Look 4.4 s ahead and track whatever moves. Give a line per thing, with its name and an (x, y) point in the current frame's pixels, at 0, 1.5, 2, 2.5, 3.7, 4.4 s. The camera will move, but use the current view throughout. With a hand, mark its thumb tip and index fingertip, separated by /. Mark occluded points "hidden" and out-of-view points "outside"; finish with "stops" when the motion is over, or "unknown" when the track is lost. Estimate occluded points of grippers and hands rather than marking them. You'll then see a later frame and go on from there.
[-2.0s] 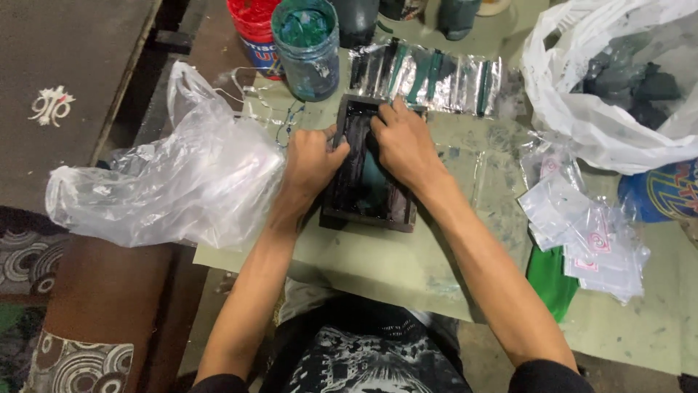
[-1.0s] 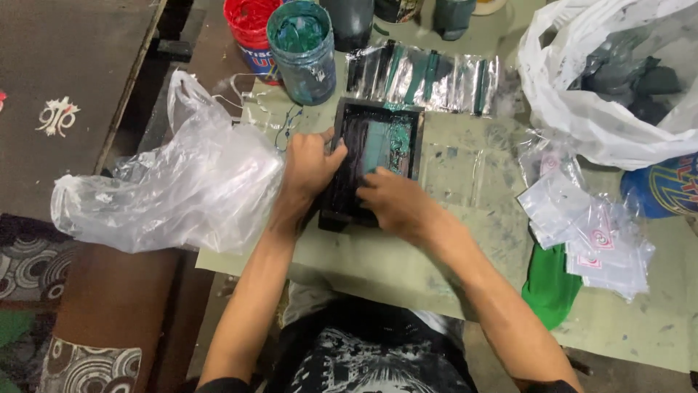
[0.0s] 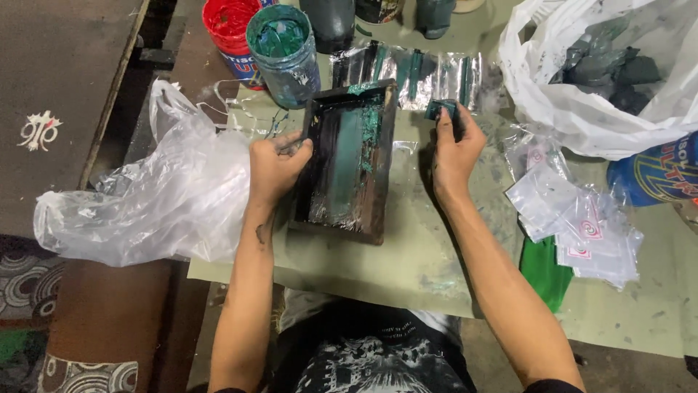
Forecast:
dark wooden screen printing frame: (345, 159) (325, 144) (409, 166) (403, 169) stops
small ink-stained squeegee: (442, 110) (419, 114) (477, 105) (459, 109) (444, 115) (409, 119)
left hand: (307, 144)/(300, 136) (294, 131)/(288, 122) (373, 143)/(363, 135) (363, 142)/(353, 137) (366, 149)/(349, 143) (399, 115)/(394, 102)
right hand: (446, 109)/(437, 104) (417, 115)/(408, 106) (476, 104)/(476, 96) (453, 111)/(450, 105) (430, 119)/(433, 113) (416, 145)/(398, 135)

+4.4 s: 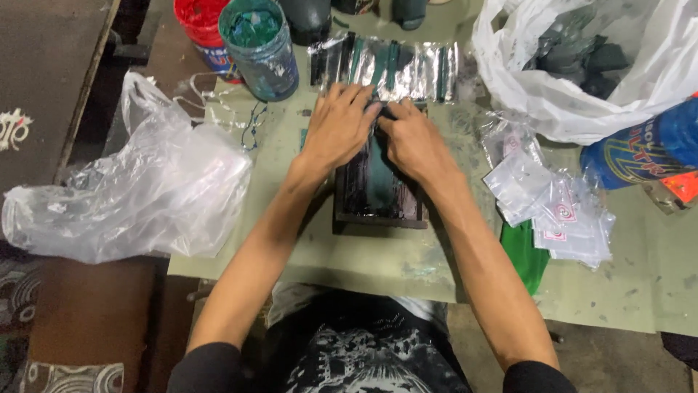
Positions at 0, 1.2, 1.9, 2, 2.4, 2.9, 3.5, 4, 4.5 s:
small ink-stained squeegee: (387, 110) (386, 114) (391, 179) (401, 133) (386, 116) (384, 177) (383, 111) (386, 192) (424, 106)
left hand: (376, 106)/(371, 94) (369, 105)/(374, 105) (367, 108)/(372, 110) (367, 108)/(372, 111) (367, 105)/(374, 106) (365, 106)/(373, 105) (365, 106)/(373, 106) (368, 106)/(371, 106) (338, 84)/(337, 58)
right hand: (395, 136)/(377, 127) (396, 140)/(381, 124) (398, 178)/(384, 178) (399, 152)/(390, 145) (393, 140)/(385, 131) (399, 189)/(380, 186) (389, 125)/(382, 121) (392, 190)/(387, 194) (414, 114)/(420, 104)

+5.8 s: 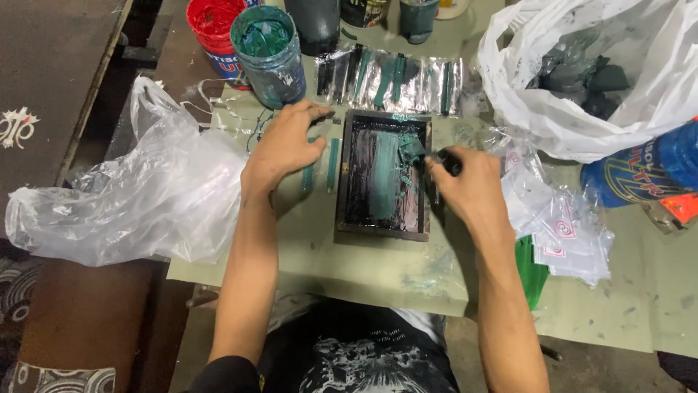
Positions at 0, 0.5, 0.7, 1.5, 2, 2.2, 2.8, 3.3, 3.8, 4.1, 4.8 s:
dark wooden screen printing frame: (385, 175) (386, 172) (390, 169) (485, 140) (452, 155) (433, 165) (416, 174) stops
small ink-stained squeegee: (418, 151) (416, 147) (417, 142) (522, 120) (487, 130) (464, 141) (446, 151) stops
left hand: (323, 136)/(328, 110) (325, 159)/(334, 117) (324, 160)/(334, 118) (300, 141)/(322, 113) (357, 145)/(376, 119) (340, 156)/(364, 125) (379, 134)/(373, 113) (379, 142)/(374, 129) (377, 143)/(372, 130) (376, 146)/(369, 132) (371, 146)/(386, 112)
right hand: (431, 163)/(439, 156) (420, 168)/(432, 180) (426, 163)/(439, 178) (537, 147)/(561, 161) (502, 160)/(506, 166) (477, 168)/(479, 173) (456, 173)/(461, 179) (455, 175)/(461, 186) (453, 175)/(460, 189) (443, 179)/(456, 172) (446, 165)/(447, 147)

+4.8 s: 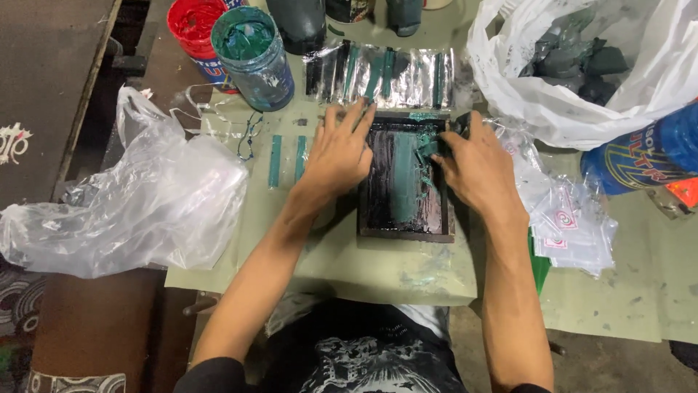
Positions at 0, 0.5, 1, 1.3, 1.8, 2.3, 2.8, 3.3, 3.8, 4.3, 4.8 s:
small ink-stained squeegee: (434, 144) (421, 122) (415, 136) (413, 182) (413, 132) (410, 201) (410, 126) (406, 200) (408, 130) (412, 197) (414, 128)
left hand: (360, 146)/(374, 110) (385, 148)/(388, 115) (385, 143)/(389, 111) stops
right hand: (438, 161)/(439, 142) (424, 145)/(416, 127) (418, 144)/(416, 149) (419, 182)/(416, 184) (414, 144)/(406, 145) (416, 199)/(402, 191) (411, 142)/(403, 142) (413, 193)/(407, 198) (412, 142)/(403, 138) (412, 205)/(404, 205) (409, 144)/(404, 133)

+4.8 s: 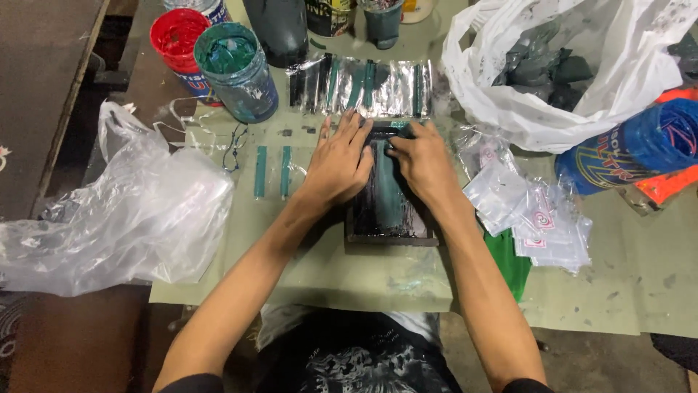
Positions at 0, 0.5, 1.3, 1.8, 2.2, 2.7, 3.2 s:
dark wooden screen printing frame: (390, 181) (390, 181) (390, 181) (389, 181) (393, 182) (461, 154) (363, 242)
small ink-stained squeegee: (396, 136) (395, 188) (425, 179) (421, 189) (429, 189) (499, 169) (398, 213)
left hand: (370, 149)/(373, 121) (369, 150)/(371, 121) (371, 147)/(372, 115) (318, 146)/(321, 115) (313, 169)/(324, 131) (311, 169)/(323, 131) (292, 126)/(306, 110)
right hand: (391, 152)/(387, 141) (397, 194)/(389, 195) (423, 192)/(425, 176) (432, 206)/(435, 200) (435, 202)/(439, 197) (509, 187)/(509, 189) (403, 226)/(396, 205)

